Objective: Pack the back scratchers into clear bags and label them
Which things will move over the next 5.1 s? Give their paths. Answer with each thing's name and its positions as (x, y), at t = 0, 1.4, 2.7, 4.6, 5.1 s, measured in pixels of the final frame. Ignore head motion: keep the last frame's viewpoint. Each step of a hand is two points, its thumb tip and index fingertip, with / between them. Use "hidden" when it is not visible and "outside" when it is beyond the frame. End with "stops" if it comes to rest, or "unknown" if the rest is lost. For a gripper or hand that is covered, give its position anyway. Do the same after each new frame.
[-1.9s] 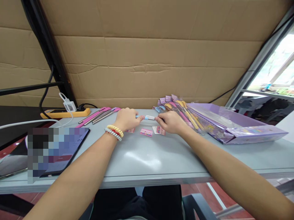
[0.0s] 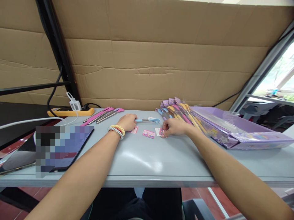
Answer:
pink label card: (163, 131) (163, 128) (156, 129) stops
left hand: (135, 122)/(137, 122) (134, 122)/(137, 123) (138, 124)/(136, 123) (139, 125)/(137, 124) (141, 124)/(139, 123)
right hand: (162, 137)/(165, 132) (164, 132)/(165, 131) (165, 117)/(171, 121) unknown

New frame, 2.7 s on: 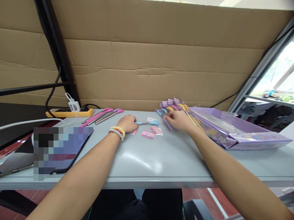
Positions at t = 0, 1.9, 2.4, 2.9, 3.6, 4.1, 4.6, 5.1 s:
clear plastic bag: hidden hidden hidden hidden (151, 115) (156, 109) (146, 112) (146, 109)
left hand: (138, 125)/(135, 124) (138, 125)/(136, 125) (140, 125)/(139, 124) (141, 125)/(139, 123) (145, 119)/(145, 108) (150, 122)/(156, 119) (144, 123)/(148, 115) (147, 120)/(151, 111)

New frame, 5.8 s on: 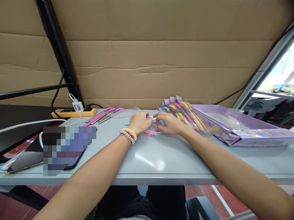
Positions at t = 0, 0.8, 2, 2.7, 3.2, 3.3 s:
blue back scratcher: (128, 125) (150, 122) (177, 109) (176, 110) (171, 113) (171, 113)
clear plastic bag: (145, 114) (131, 105) (155, 113) (161, 115) (154, 109) (152, 109)
left hand: (150, 118)/(149, 117) (136, 113)/(140, 112) (156, 119)/(156, 123) (166, 123)/(163, 123) (156, 118)/(156, 114) (153, 117)/(154, 111)
right hand: (160, 125)/(157, 126) (154, 123)/(154, 122) (160, 116)/(158, 117) (164, 113)/(174, 115) (160, 123)/(170, 120) (159, 123)/(170, 119)

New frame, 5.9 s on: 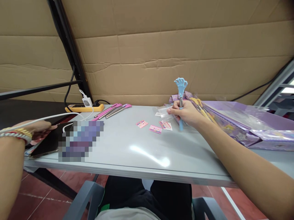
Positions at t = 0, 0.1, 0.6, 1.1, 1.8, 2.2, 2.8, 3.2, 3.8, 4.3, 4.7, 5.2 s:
blue back scratcher: (181, 103) (181, 104) (180, 104) (180, 105) (180, 105) (181, 105) (171, 108) (169, 110) (171, 108) (169, 108) stops
clear plastic bag: (164, 111) (164, 111) (165, 112) (164, 111) (167, 109) (166, 109) (149, 99) (148, 98) (151, 99) (153, 101) (151, 102) (151, 98)
right hand: (166, 112)/(180, 110) (166, 112)/(180, 110) (165, 112)/(179, 111) (165, 112)/(180, 112) (165, 112)/(180, 112) (166, 110)/(180, 111) (169, 109)/(177, 116) (167, 112)/(178, 117) (168, 110)/(179, 116) (168, 110)/(177, 117) (168, 107)/(174, 116) (167, 106)/(170, 113)

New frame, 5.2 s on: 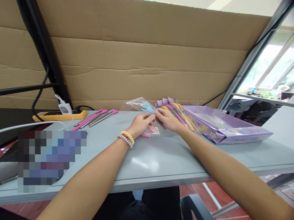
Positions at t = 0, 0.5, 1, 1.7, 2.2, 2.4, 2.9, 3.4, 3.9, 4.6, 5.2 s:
blue back scratcher: (155, 112) (146, 109) (142, 106) (136, 108) stops
clear plastic bag: (139, 105) (133, 103) (131, 101) (120, 100) (127, 103) (127, 101) (130, 105) (132, 108) (132, 108) (133, 105) (135, 106)
left hand: (156, 114)/(155, 119) (142, 101)/(141, 106) (149, 109)/(149, 112) (139, 103)/(137, 107) (147, 108)/(146, 112) (148, 108)/(147, 112) (148, 109)/(147, 115) (147, 109)/(145, 115) (147, 109)/(145, 116) (149, 111)/(148, 117) (150, 111)/(148, 115)
right hand: (154, 112)/(157, 118) (150, 118)/(153, 114) (151, 115)/(151, 115) (151, 122)/(151, 117) (154, 121)/(153, 118) (153, 123)/(153, 119) (154, 122)/(158, 123) (154, 123)/(157, 124) (154, 123)/(156, 124) (153, 126)/(154, 125) (149, 125)/(159, 127)

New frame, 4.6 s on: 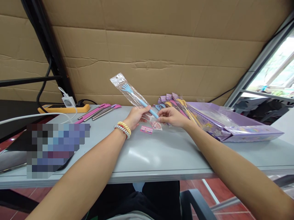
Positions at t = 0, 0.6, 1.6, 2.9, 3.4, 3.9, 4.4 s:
clear plastic bag: (136, 99) (138, 101) (137, 102) (136, 100) (141, 102) (141, 102) (142, 99)
right hand: (156, 121)/(157, 120) (152, 120)/(162, 123) (155, 117)/(156, 123) (157, 115)/(157, 118) (155, 122)/(155, 120) stops

